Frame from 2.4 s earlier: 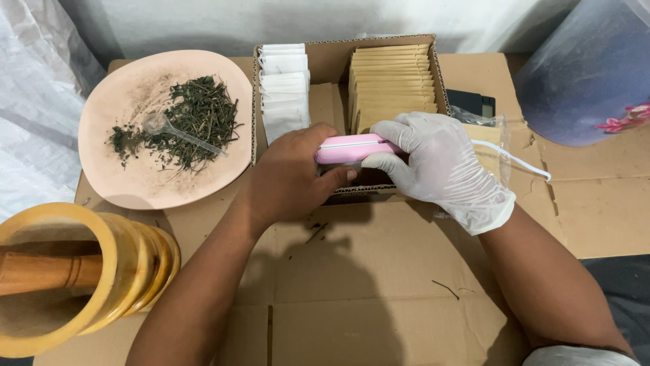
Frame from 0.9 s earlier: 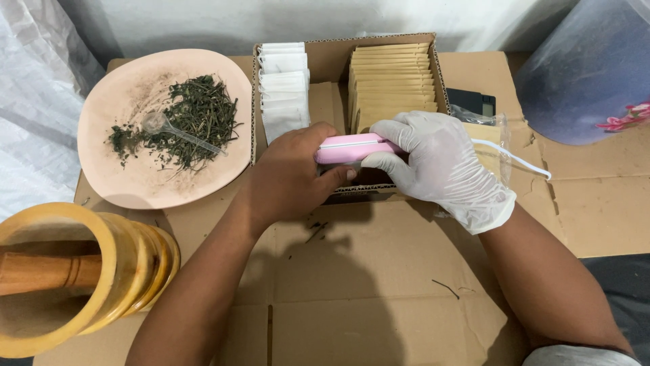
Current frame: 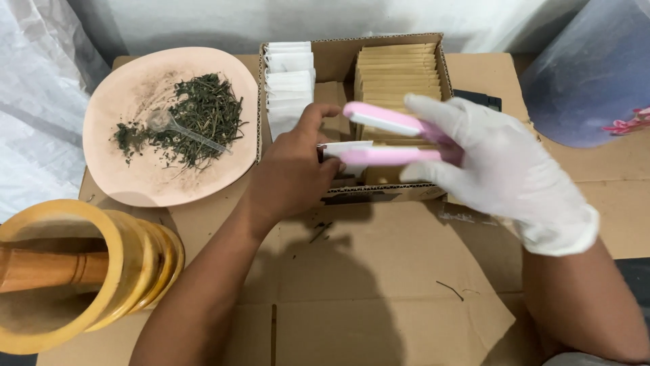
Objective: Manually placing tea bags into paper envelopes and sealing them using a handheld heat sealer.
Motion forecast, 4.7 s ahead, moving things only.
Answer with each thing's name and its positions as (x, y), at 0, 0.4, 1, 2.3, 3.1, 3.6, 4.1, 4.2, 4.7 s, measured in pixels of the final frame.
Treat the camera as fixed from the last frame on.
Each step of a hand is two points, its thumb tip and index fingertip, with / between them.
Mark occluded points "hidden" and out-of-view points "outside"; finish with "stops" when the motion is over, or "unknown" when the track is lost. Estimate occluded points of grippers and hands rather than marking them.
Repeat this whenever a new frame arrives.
pink handheld heat sealer: (404, 138) (403, 259) (403, 236) stops
white tea bag: (343, 156) (346, 158) (346, 162) (362, 169) (361, 170) (361, 169) (367, 166) (367, 166) (346, 151)
brown paper envelope: (490, 152) (490, 152) (490, 152) (490, 152) (480, 159) (425, 119) (365, 129) (375, 129) (348, 111)
left hand: (334, 164)/(337, 113) (338, 159)/(342, 149) (341, 159)/(340, 158) (347, 164)/(348, 167) (351, 165)/(351, 165) (353, 164)/(354, 161) (362, 166)/(358, 160) (359, 162)/(356, 163) (342, 135)/(340, 135)
right hand: (422, 167)/(410, 102) (425, 276)/(424, 249) (437, 204)/(427, 196) (475, 192)/(476, 189) (493, 171)/(478, 162) (473, 88)/(483, 39) (373, 121)/(386, 82) (368, 128)/(375, 89) (372, 136)/(372, 109)

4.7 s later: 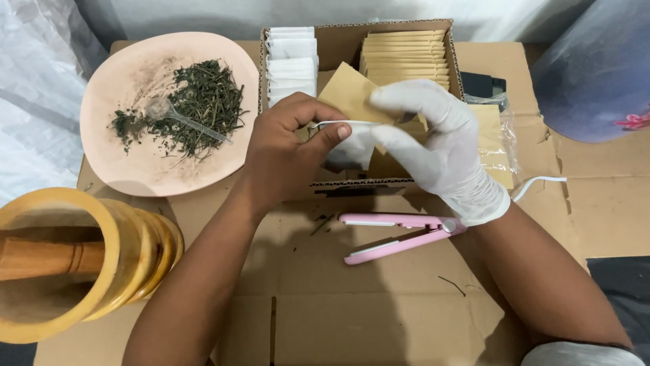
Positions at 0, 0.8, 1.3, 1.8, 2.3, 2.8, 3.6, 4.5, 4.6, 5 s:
white tea bag: (351, 143) (352, 150) (361, 158) (393, 159) (397, 165) stops
brown paper envelope: (355, 100) (338, 119) (340, 117) (340, 120) (346, 123) (351, 129) (350, 142) stops
left hand: (346, 126)/(345, 127) (348, 125)/(333, 93) (325, 108)/(317, 113) (325, 108)/(318, 116) (328, 112)/(320, 117) (334, 121)/(323, 117) (344, 128)/(351, 118) (337, 131)/(345, 115) (337, 129)/(345, 118) (340, 127)/(344, 121)
right hand: (378, 128)/(379, 100) (366, 136)/(366, 135) (374, 149)/(380, 148) (411, 142)/(405, 146) (424, 124)/(411, 109) (385, 133)/(378, 78) (371, 129)/(373, 94) (371, 124)/(366, 110) (370, 124)/(363, 111) (366, 128)/(361, 113)

